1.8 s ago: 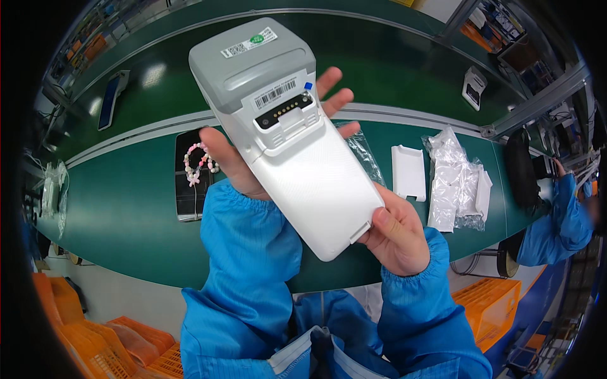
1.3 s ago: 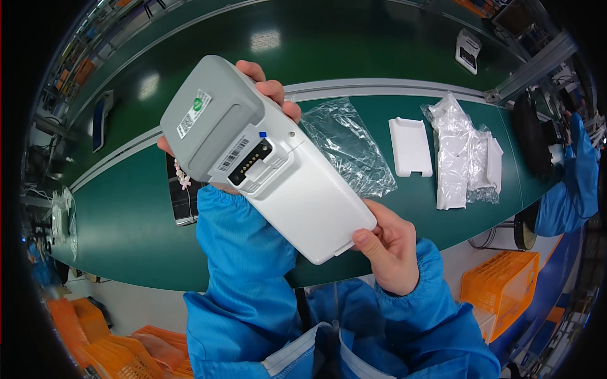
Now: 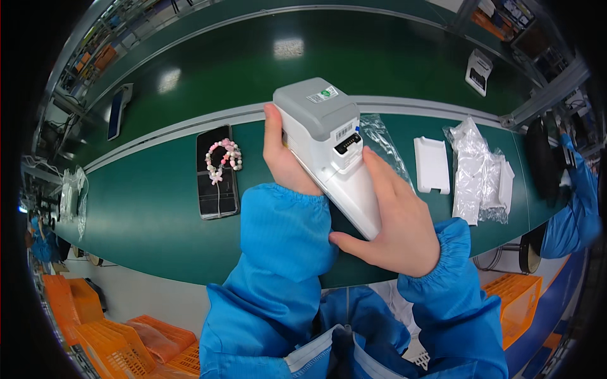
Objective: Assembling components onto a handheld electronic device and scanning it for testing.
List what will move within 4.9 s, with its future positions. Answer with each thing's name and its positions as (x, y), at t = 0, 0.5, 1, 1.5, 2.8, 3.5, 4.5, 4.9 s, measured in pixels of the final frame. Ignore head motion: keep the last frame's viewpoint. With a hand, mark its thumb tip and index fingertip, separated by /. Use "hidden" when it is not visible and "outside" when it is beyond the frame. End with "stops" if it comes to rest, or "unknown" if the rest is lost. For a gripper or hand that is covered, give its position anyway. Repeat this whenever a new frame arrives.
white and grey handheld terminal: (330, 152) (224, 76) (244, 34) (243, 38) (259, 38) stops
white plastic battery cover: (432, 165) (432, 165) (432, 165) (432, 165) (432, 165) (436, 163) (419, 155) (399, 143)
left hand: (260, 106)/(305, 88) (300, 112)/(295, 100) (341, 130)/(336, 119) (340, 131)/(325, 113) (339, 137)/(345, 127) (434, 189)/(435, 133) (400, 129)/(401, 111) (384, 146)/(394, 131)
right hand: (345, 227)/(374, 151) (417, 94)/(357, 96) (325, 31)/(295, 39) (299, 34)/(278, 40) (474, 189)/(481, 178) (447, 220)/(472, 192) (485, 193)/(511, 181) (492, 188)/(511, 182)

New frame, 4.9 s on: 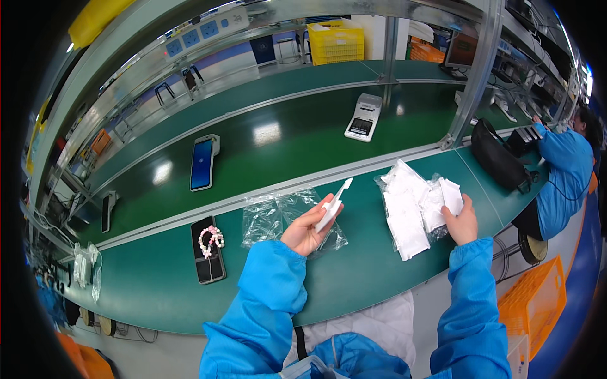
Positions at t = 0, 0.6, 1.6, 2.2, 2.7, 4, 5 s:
white plastic battery cover: (333, 205) (323, 209) (301, 224) (315, 219) (315, 216) (316, 137) (302, 149)
white plastic battery cover: (451, 196) (385, 172) (328, 215) (338, 205) (334, 204) (320, 195) (310, 203)
left hand: (321, 210)/(331, 196) (312, 212)/(310, 187) (281, 203)/(286, 206) (300, 205)/(289, 192) (294, 200)/(297, 187) (327, 144)/(305, 137) (315, 144)/(297, 135)
right hand: (444, 209)/(465, 195) (387, 190)/(382, 170) (347, 219)/(318, 210) (359, 216)/(331, 197) (354, 206)/(319, 198) (309, 219)/(320, 189) (303, 228)/(311, 195)

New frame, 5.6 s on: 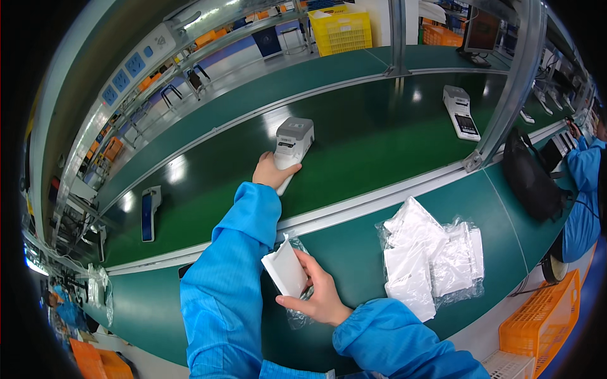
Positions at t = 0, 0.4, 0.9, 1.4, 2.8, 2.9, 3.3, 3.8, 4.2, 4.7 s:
white and grey handheld terminal: (291, 149) (291, 149) (283, 142) (275, 143) (258, 150) (251, 151) (242, 152) (231, 154) (230, 154) (224, 153)
white and grey handheld terminal: (461, 113) (461, 113) (461, 113) (461, 113) (461, 113) (461, 113) (461, 113) (461, 113) (461, 113) (442, 131)
white plastic battery cover: (285, 268) (287, 269) (290, 280) (292, 279) (302, 283) (299, 284) (432, 144) (436, 131) (431, 134) hidden
left hand: (298, 166)/(277, 155) (296, 166)/(266, 143) (298, 160)/(297, 127) (289, 153)/(291, 130) (274, 150)/(279, 135) (265, 153)/(270, 137) (265, 155)/(269, 139) (258, 160)/(262, 142) (252, 164)/(256, 145) (246, 168)/(250, 149)
right hand: (279, 299)/(293, 250) (280, 299)/(293, 250) (284, 308)/(297, 257) (287, 308)/(297, 257) (294, 313)/(305, 260) (288, 316)/(302, 261) (421, 167)/(454, 142) (427, 142)/(449, 130) (421, 142)/(444, 133) (413, 122)/(419, 98)

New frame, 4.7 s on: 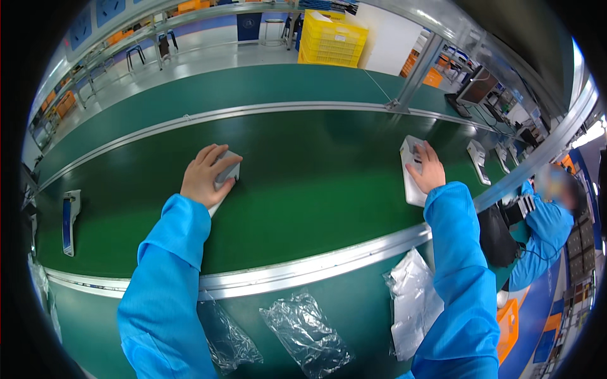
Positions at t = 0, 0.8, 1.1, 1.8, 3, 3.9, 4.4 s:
white and grey handheld terminal: (227, 175) (216, 180) (190, 187) (184, 184) (165, 183) (150, 187) (153, 187)
white and grey handheld terminal: (414, 169) (408, 176) (372, 172) (369, 175) (364, 161) (350, 161) (365, 168)
left hand: (226, 182)/(236, 159) (212, 184)/(224, 162) (189, 183)/(196, 165) (180, 180)/(183, 153) (166, 208)/(147, 188) (154, 213)/(137, 191) (152, 215)/(133, 192)
right hand: (408, 166)/(419, 145) (400, 159)/(405, 142) (376, 156)/(383, 139) (374, 155)/(379, 140) (359, 181)/(389, 182) (347, 179)/(375, 184) (362, 194)/(377, 179)

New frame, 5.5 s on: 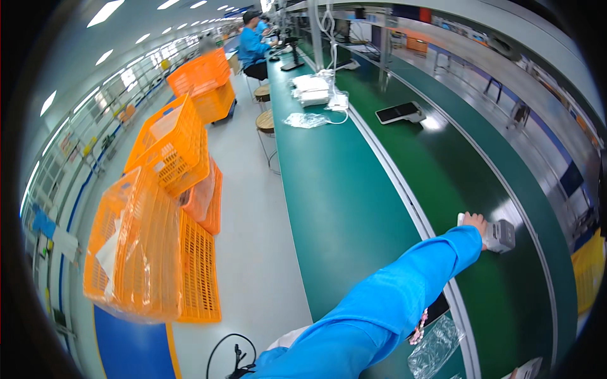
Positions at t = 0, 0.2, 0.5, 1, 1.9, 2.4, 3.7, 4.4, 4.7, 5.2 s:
white and grey handheld terminal: (491, 234) (485, 227) (484, 221) (481, 286) (435, 375) (434, 376) (433, 375) (437, 376) stops
white and grey handheld terminal: (525, 371) (522, 374) (518, 378) outside outside outside outside stops
left hand: (482, 249)/(482, 222) (487, 245)/(486, 214) (492, 238)/(488, 204) (497, 242)/(509, 276) (455, 346)/(464, 370) (453, 346)/(464, 369) (452, 344)/(461, 369) (452, 350)/(462, 372) (451, 353)/(463, 372) (457, 351)/(459, 378)
right hand: (526, 344)/(535, 344) (537, 319)/(547, 318) (535, 308)/(544, 308) unknown

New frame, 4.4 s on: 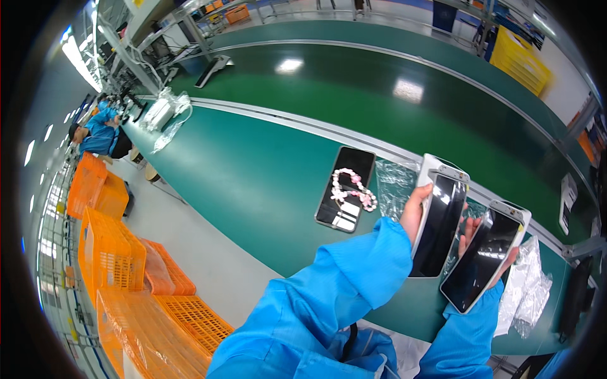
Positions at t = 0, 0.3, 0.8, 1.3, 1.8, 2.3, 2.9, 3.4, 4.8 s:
white and grey handheld terminal: (439, 218) (439, 219) (443, 220) (448, 215) (449, 214) (448, 212) (440, 220) (418, 211) (435, 223)
white and grey handheld terminal: (485, 257) (483, 256) (484, 256) (479, 254) (481, 251) (477, 249) (486, 250) (463, 238) (467, 242)
left hand: (424, 183)/(459, 196) (425, 185)/(460, 194) (432, 182)/(465, 204) (438, 177)/(465, 185) (440, 175)/(471, 195) (440, 172)/(471, 192) (438, 180)/(467, 206) (417, 168)/(441, 194) (429, 172)/(457, 205)
right hand: (517, 250)/(487, 217) (516, 245)/(485, 216) (449, 194)/(398, 179) (359, 172)/(308, 184) (337, 182)/(292, 202) (292, 194)/(257, 222) (256, 132)/(217, 168) (485, 212)/(455, 208) (488, 219)/(458, 212)

